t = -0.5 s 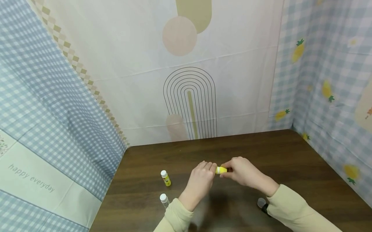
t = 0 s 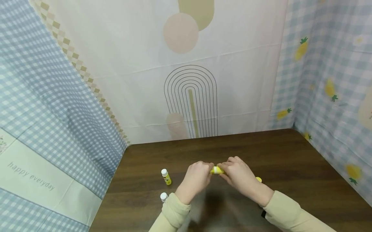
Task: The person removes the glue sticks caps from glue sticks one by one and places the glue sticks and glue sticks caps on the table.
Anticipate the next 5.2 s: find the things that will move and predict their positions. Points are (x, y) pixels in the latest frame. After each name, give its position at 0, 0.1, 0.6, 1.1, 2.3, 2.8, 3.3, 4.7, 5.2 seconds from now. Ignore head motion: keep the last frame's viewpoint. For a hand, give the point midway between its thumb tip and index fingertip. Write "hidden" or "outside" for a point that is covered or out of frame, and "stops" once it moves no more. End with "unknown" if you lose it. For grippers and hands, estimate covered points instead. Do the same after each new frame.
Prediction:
yellow glue stick with white top: (213, 170) (213, 170) (217, 167) (215, 168) (213, 163) stops
yellow glue stick cap: (220, 170) (221, 170) (224, 168) (223, 169) (222, 164) (223, 162) (223, 162) (224, 164) (229, 160)
left hand: (212, 171) (213, 168) (215, 162) (215, 166) (214, 162) (214, 160) (213, 162) stops
right hand: (220, 171) (220, 172) (221, 172) (221, 172) (222, 165) (222, 164) (222, 164) (222, 165) (228, 161)

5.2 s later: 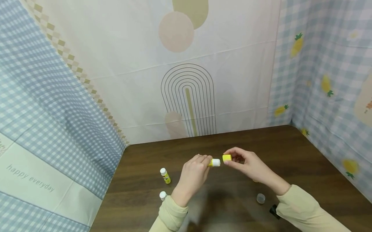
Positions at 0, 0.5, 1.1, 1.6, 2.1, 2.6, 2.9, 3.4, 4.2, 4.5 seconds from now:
yellow glue stick with white top: (212, 162) (209, 163) (209, 163) (208, 163) (209, 164) (209, 164) (205, 155) (175, 133) (158, 140) (159, 151)
yellow glue stick cap: (227, 158) (242, 150) (249, 153) (248, 160) (250, 163) stops
left hand: (212, 162) (210, 163) (210, 163) (209, 163) (210, 164) (211, 163) (209, 154) (184, 132) (163, 137) (163, 147)
right hand: (226, 159) (240, 151) (246, 154) (247, 160) (249, 164) stops

